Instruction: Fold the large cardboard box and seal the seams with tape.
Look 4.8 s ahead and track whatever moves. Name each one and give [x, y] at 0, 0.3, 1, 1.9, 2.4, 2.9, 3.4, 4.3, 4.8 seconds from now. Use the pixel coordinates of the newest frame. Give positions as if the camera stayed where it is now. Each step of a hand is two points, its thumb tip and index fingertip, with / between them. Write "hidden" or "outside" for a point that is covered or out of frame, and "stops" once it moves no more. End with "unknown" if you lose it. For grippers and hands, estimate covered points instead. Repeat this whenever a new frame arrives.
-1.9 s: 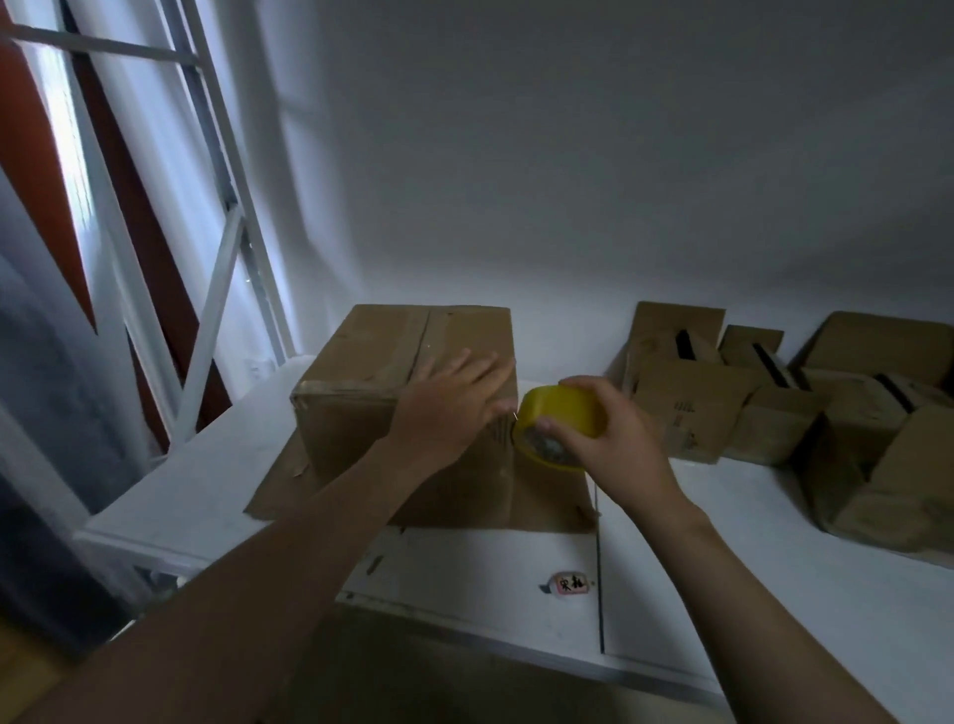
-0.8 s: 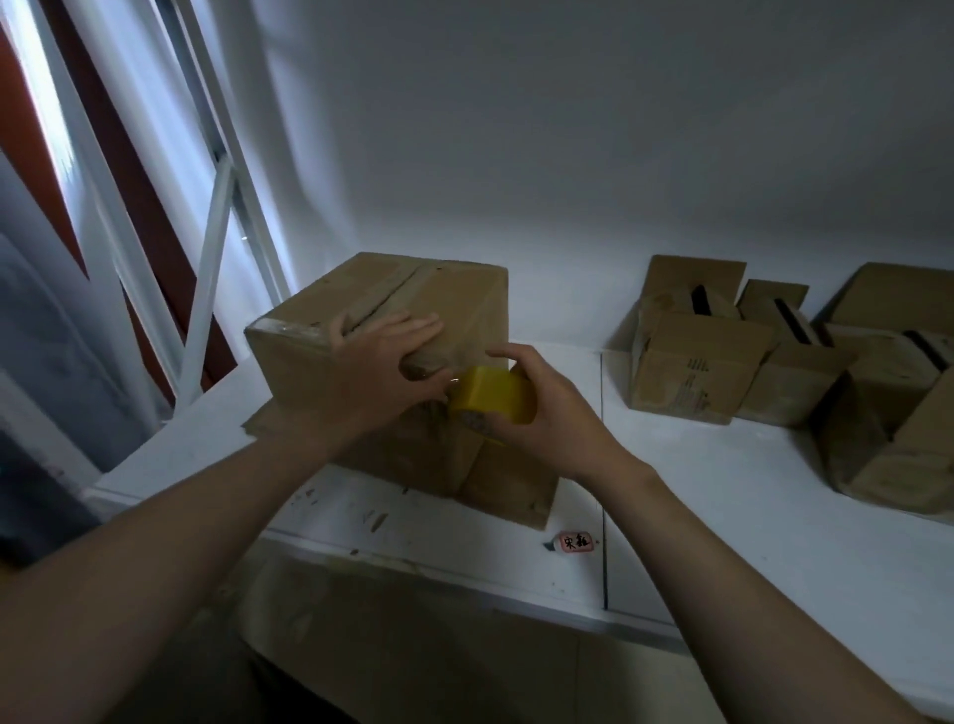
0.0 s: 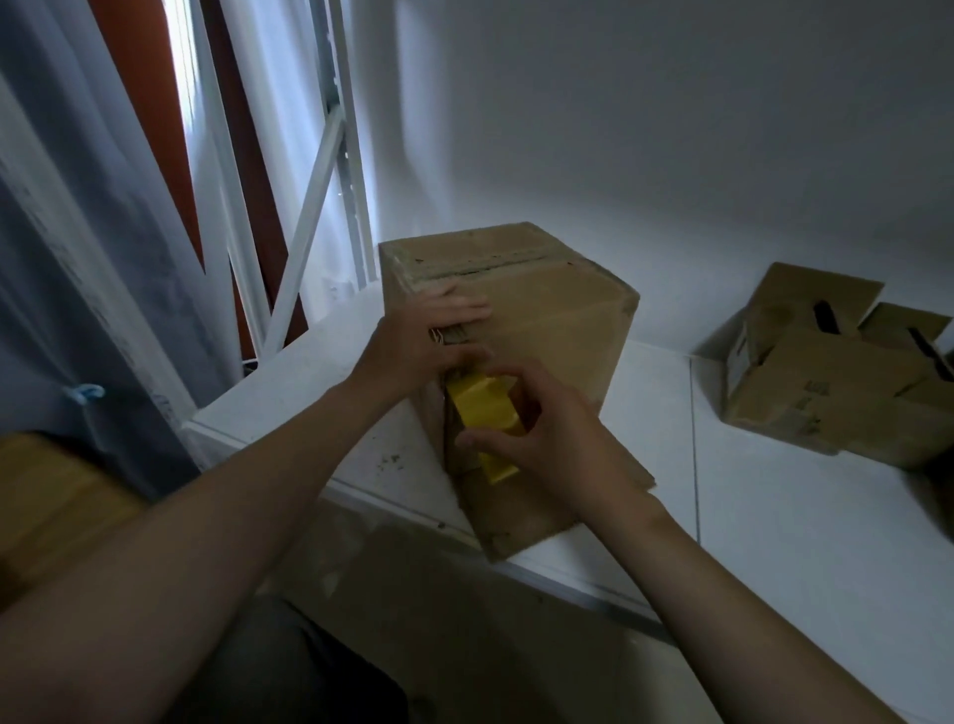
yellow tape roll: [486, 424] [475, 421] [489, 416] [487, 423] [484, 427] [495, 454] [491, 454] [459, 493] [405, 457]
small white box cutter: [666, 553] [666, 553] [666, 553] [621, 464] [466, 339] [473, 355] [471, 374] [603, 497] [605, 515]
left hand: [489, 350]/[487, 304] [456, 331]/[464, 301] [484, 386]/[449, 382] [495, 371]/[455, 379] [489, 367]/[462, 367] [485, 384]/[487, 381] [465, 387]/[480, 387] [473, 424]/[466, 426] [414, 390]/[416, 388]
right hand: [461, 437]/[483, 374] [449, 431]/[468, 380] [557, 456]/[551, 436] [611, 467]/[604, 464] [466, 342]/[464, 333] [467, 362]/[473, 358] [462, 381]/[475, 378] [614, 496]/[630, 490] [541, 370]/[525, 339]

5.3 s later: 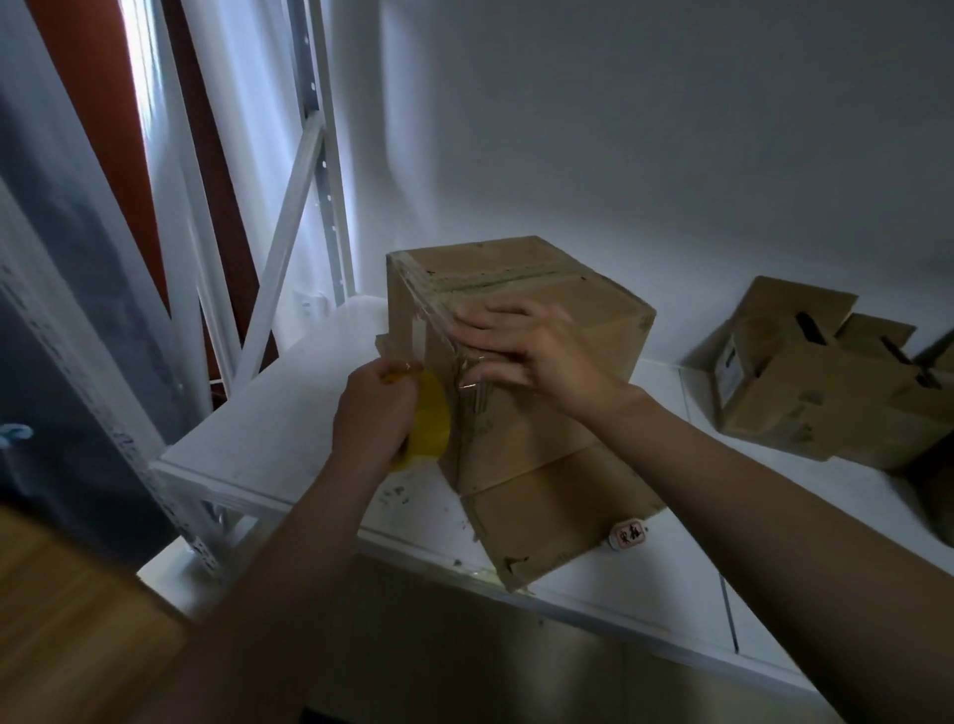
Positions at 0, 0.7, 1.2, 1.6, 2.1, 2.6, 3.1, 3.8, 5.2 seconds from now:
large cardboard box: [514, 373] [512, 373] [512, 372] [512, 373] [509, 379] [531, 382] [531, 385] [531, 385] [410, 404]
yellow tape roll: [420, 417] [419, 426] [426, 426] [428, 433] [439, 414] [455, 366] [499, 435] [604, 477] [338, 410]
small white box cutter: [626, 533] [626, 533] [626, 533] [626, 533] [626, 533] [626, 533] [633, 551] [750, 559] hidden
left hand: [411, 365]/[418, 355] [413, 374]/[415, 363] [413, 377]/[427, 362] [422, 380]/[423, 363] [426, 354]/[425, 337] [476, 331]/[455, 307] [530, 402]/[515, 371] [633, 458]/[623, 412] [454, 387]/[341, 345]
right hand: [466, 368]/[452, 318] [467, 380]/[460, 314] [456, 353]/[459, 319] [451, 384]/[471, 311] [582, 333]/[581, 299] [623, 347]/[630, 314] [637, 563]/[641, 529] [750, 561]/[783, 552] [550, 337]/[526, 323]

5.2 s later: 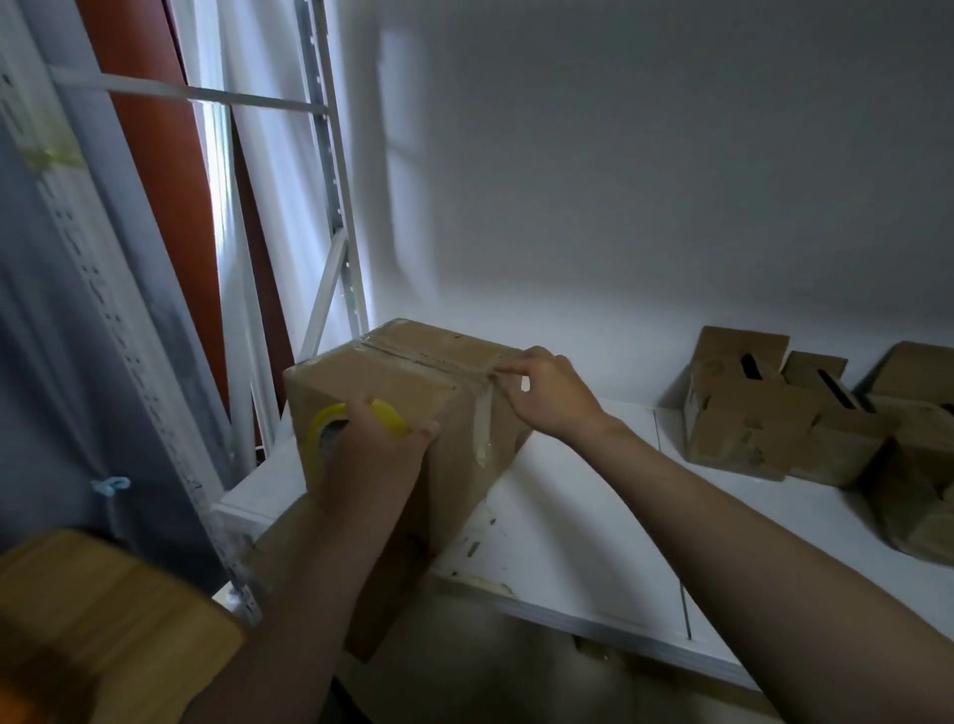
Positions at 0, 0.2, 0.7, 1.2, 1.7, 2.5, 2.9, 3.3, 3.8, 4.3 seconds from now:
large cardboard box: [410, 440] [412, 438] [433, 413] [527, 428] stops
yellow tape roll: [355, 437] [360, 432] [358, 431] [389, 392] [466, 386] [594, 405] [608, 435] [725, 448] [716, 440] [680, 430]
left hand: [433, 418]/[357, 395] [448, 418]/[370, 385] [432, 433]/[372, 390] [435, 401]/[424, 355] [499, 385]/[491, 335] [541, 366]/[543, 362] [492, 349]/[489, 355] [397, 368]/[394, 374] [407, 382]/[402, 386] [415, 387]/[411, 391]
right hand: [507, 381]/[492, 373] [477, 362]/[479, 367] [492, 373]/[510, 357] [585, 407]/[608, 388] [577, 422]/[604, 390] [587, 432]/[578, 373] [605, 435]/[591, 372] [710, 469]/[680, 424] [699, 466]/[678, 434] [664, 452]/[645, 423]

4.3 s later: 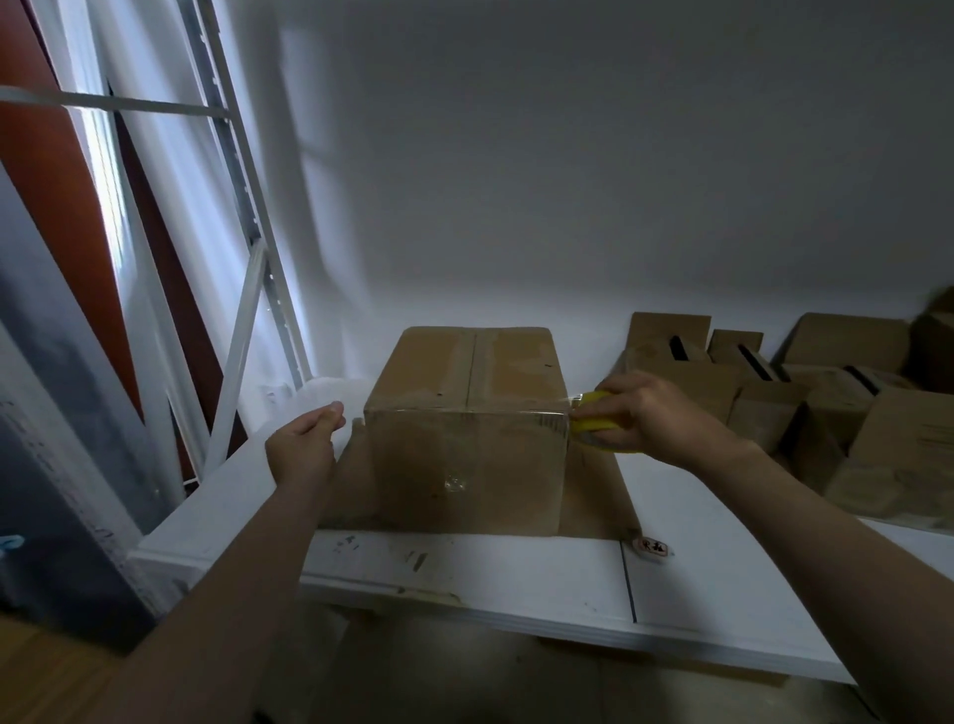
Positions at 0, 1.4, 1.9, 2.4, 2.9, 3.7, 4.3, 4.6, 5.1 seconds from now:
yellow tape roll: [607, 419] [592, 416] [588, 418] [601, 427] [601, 427] [601, 427] [596, 427] [606, 430] [620, 451]
left hand: [339, 402]/[337, 407] [574, 420]/[549, 380] [443, 373]/[418, 355] [436, 373]/[422, 358] [413, 388]/[405, 366] [388, 405]/[326, 382] [541, 419]/[537, 387] [568, 409]/[528, 373] [567, 409]/[529, 372]
right hand: [593, 442]/[574, 416] [577, 440]/[560, 417] [575, 445]/[558, 417] [440, 373]/[450, 366] [440, 385]/[462, 357] [434, 439]/[449, 367] [586, 415]/[584, 381] [607, 442]/[619, 404] [606, 464]/[605, 418]

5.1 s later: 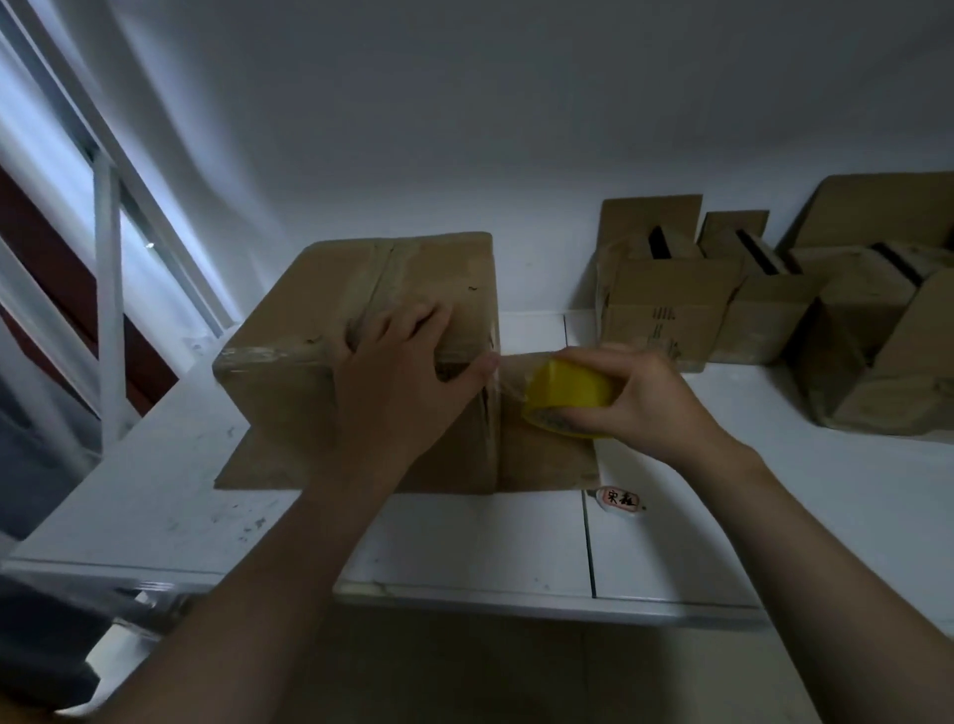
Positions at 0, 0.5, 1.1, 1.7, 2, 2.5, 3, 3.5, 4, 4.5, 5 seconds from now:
large cardboard box: [376, 361] [371, 364] [353, 364] [361, 353] stops
yellow tape roll: [569, 397] [519, 409] [406, 443] [401, 429] [397, 426] [400, 437] [416, 428] [420, 438] stops
small white box cutter: [619, 500] [619, 500] [619, 500] [619, 500] [619, 500] [614, 497] [610, 493] [510, 417] [360, 384] [359, 386] [414, 357]
left hand: [489, 349]/[445, 299] [474, 352]/[440, 310] [336, 360]/[346, 324] [367, 370]/[322, 322] [345, 366]/[314, 314] [407, 405]/[374, 411] [410, 394]/[378, 410] [402, 399]/[368, 400] [400, 394]/[386, 391] [395, 395]/[391, 390] [405, 395]/[387, 389]
right hand: [551, 416]/[548, 354] [494, 419]/[495, 360] [392, 466]/[402, 389] [394, 446]/[401, 369] [396, 445]/[406, 379] [437, 452]/[427, 416] [623, 508]/[629, 501] [513, 423]/[516, 429] [380, 379]/[359, 375] [372, 375]/[362, 370] [430, 356]/[417, 346]

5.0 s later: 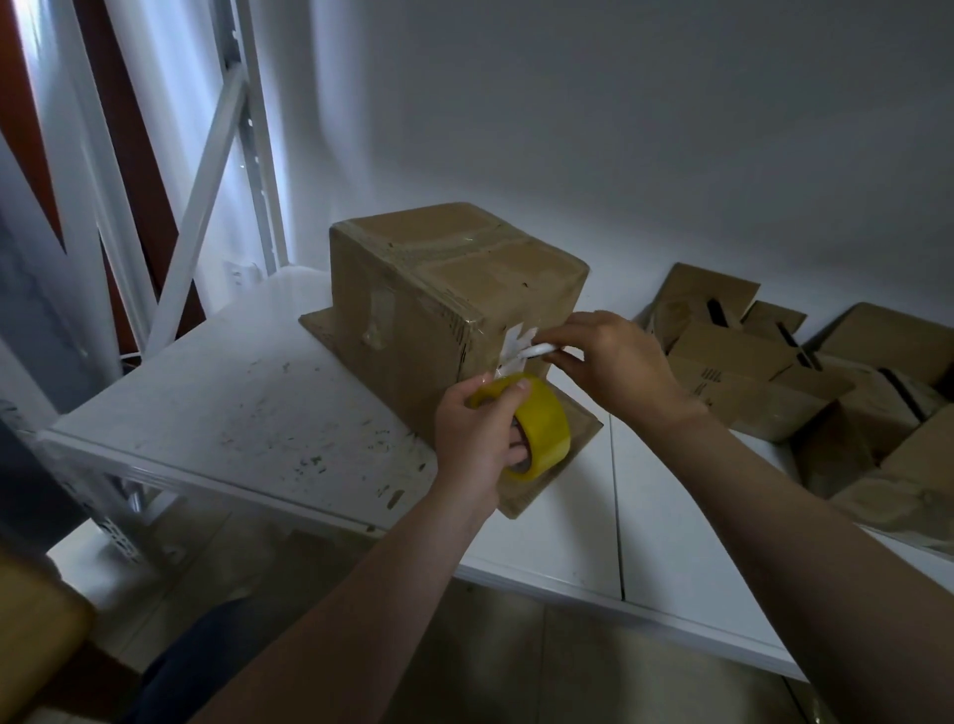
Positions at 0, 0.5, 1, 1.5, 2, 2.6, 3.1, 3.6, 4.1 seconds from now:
yellow tape roll: [525, 427] [516, 436] [524, 462] [575, 477] [593, 500] [581, 488] [579, 500] [583, 502] [592, 523]
small white box cutter: [537, 351] [533, 347] [616, 440] [644, 499] stops
left hand: [528, 381]/[496, 371] [518, 388]/[488, 379] [540, 419]/[513, 395] [597, 449]/[582, 421] [601, 480]/[612, 447] [594, 466]/[565, 434] [582, 446]/[582, 447] [572, 442]/[565, 455] [579, 455]/[586, 465]
right hand: [545, 353]/[534, 341] [538, 346]/[531, 341] [615, 437]/[612, 434] [651, 488]/[645, 462] [597, 444]/[596, 447] [587, 425]/[594, 438] [582, 433]/[591, 446] [597, 436]/[631, 349] [591, 460]/[583, 452]

